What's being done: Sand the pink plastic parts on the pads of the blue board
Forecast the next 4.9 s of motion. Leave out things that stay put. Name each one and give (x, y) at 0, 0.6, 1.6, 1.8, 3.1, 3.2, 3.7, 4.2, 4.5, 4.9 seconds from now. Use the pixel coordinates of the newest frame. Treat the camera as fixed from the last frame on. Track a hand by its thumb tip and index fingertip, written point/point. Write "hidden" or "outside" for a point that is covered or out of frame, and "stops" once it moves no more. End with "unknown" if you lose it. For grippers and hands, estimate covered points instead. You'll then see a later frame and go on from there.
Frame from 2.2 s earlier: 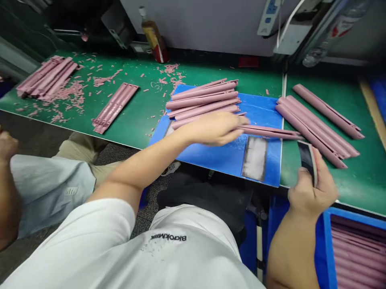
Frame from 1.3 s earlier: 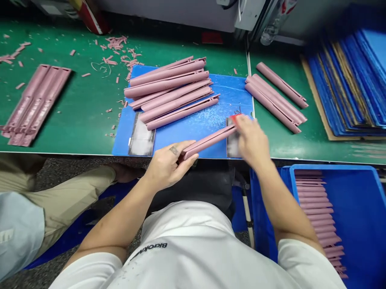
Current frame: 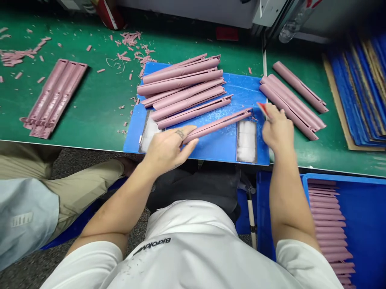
red sanding pad: (263, 109) (282, 125) (276, 135) (268, 127) (263, 124) (225, 141) (278, 127) (281, 129) (288, 131) (305, 141)
long pink plastic part: (217, 125) hidden (193, 113) stops
long pink plastic part: (289, 112) (290, 110) (240, 137) (237, 137) (236, 140) (248, 138) (224, 125) (195, 84) (185, 90) (185, 90)
long pink plastic part: (292, 105) (292, 105) (292, 105) (292, 105) (292, 105) (292, 105) (292, 105) (292, 105) (295, 106) (261, 121)
left hand: (191, 139)/(192, 127) (255, 94)/(265, 84) (215, 145)/(216, 132) (218, 147)/(216, 137) (224, 150)/(221, 141) (226, 152)/(223, 144) (198, 132)/(194, 125) (191, 94)/(186, 81) (266, 91)/(271, 89) (232, 127)/(233, 116)
right hand: (262, 125)/(257, 106) (280, 135)/(281, 114) (276, 148)/(277, 127) (270, 141)/(269, 121) (256, 143)/(245, 120) (255, 144)/(242, 123) (277, 139)/(275, 119) (280, 140)/(280, 119) (284, 138)/(286, 121) (298, 149)/(304, 129)

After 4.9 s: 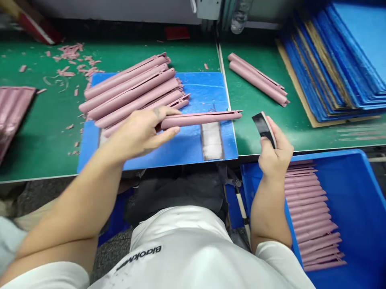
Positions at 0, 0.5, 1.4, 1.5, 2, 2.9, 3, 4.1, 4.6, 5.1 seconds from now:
red sanding pad: (264, 129) (218, 127) (187, 128) (173, 143) (176, 143) (242, 115) (239, 117) hidden hidden (187, 144)
long pink plastic part: (202, 119) (183, 149) (181, 140) (185, 135) (187, 135) (121, 95) (130, 92) hidden hidden hidden
long pink plastic part: (258, 83) (258, 83) (258, 83) (258, 83) (258, 83) (258, 83) (258, 83) (219, 109) (178, 151) (181, 152)
left hand: (182, 129)/(185, 117) (175, 161)/(174, 146) (168, 155)/(171, 143) (166, 155)/(170, 146) (170, 158)/(170, 150) (107, 121)/(106, 105) (113, 117)/(111, 104) (211, 96)/(208, 92) (170, 162)/(174, 147) (179, 171)/(178, 154)
right hand: (260, 138)/(261, 118) (217, 148)/(201, 128) (203, 145)/(185, 126) (196, 150)/(172, 132) (207, 141)/(187, 124) (244, 129)/(238, 109) (242, 129)/(237, 109) unknown

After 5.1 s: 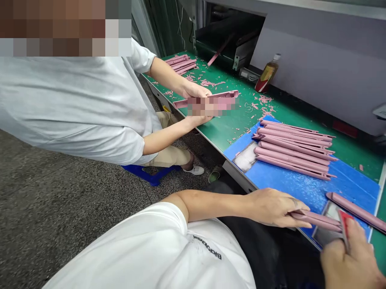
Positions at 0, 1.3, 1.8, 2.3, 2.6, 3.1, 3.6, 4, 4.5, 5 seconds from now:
red sanding pad: (346, 227) (353, 230) (293, 196) (301, 201) (280, 202) (352, 239) (363, 246) (382, 264) (362, 237) (332, 221)
long pink plastic part: (323, 222) (312, 217) (309, 205) (302, 210) (320, 214) (292, 189) (294, 158) stops
long pink plastic part: (359, 213) (359, 213) (359, 213) (359, 213) (359, 213) (359, 213) (359, 213) (357, 223) (333, 224) (337, 236)
left hand: (308, 231)/(308, 215) (289, 221)/(289, 203) (280, 207)/(284, 200) (288, 211)/(281, 201) (297, 219)/(286, 205) (276, 182)/(272, 174) (320, 196)/(324, 188) (320, 207)/(317, 195) (312, 220)/(304, 205) (312, 239)/(298, 215)
right hand: (321, 239)/(340, 218) (339, 243)/(349, 219) (308, 225)/(313, 200) (320, 227)/(310, 200) (297, 228)/(296, 200) (357, 254)/(360, 228) (367, 265)/(377, 242) outside (353, 253)/(359, 229) (347, 254)/(331, 219)

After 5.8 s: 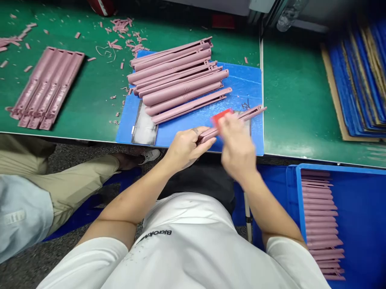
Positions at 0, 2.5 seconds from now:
red sanding pad: (221, 119) (279, 113)
left hand: (214, 140)/(212, 134) (212, 128)/(200, 113)
right hand: (237, 138)/(223, 117) (213, 172)/(205, 169)

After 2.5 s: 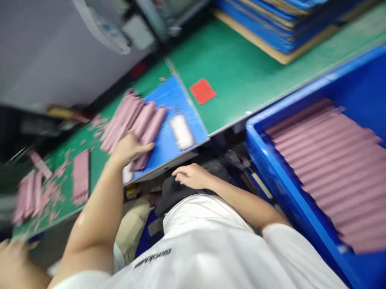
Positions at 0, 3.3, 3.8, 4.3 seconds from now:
bunch of pink plastic parts: (148, 135) (214, 147) (211, 172) (184, 179)
left hand: (155, 146)/(140, 142) (222, 162)/(218, 150) (216, 182)/(215, 177) (192, 197)/(194, 176)
right hand: (175, 176)/(169, 177) (367, 186)/(357, 188) unknown

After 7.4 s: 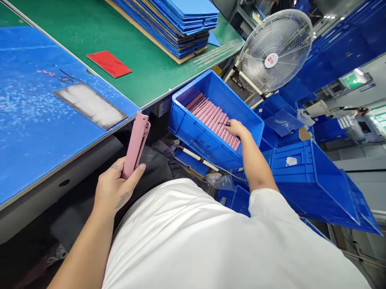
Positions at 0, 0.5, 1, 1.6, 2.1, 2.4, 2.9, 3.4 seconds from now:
bunch of pink plastic parts: (135, 149) (148, 147) (162, 146) (102, 164) (105, 150) (137, 147) (118, 156) (115, 154)
black air blow gun: (229, 124) (276, 155) (325, 188) (325, 188) (325, 188) (325, 188) hidden hidden
blue divider sheet: (192, 6) (192, 6) (192, 6) outside (187, 21) (219, 119) (213, 115) (207, 110)

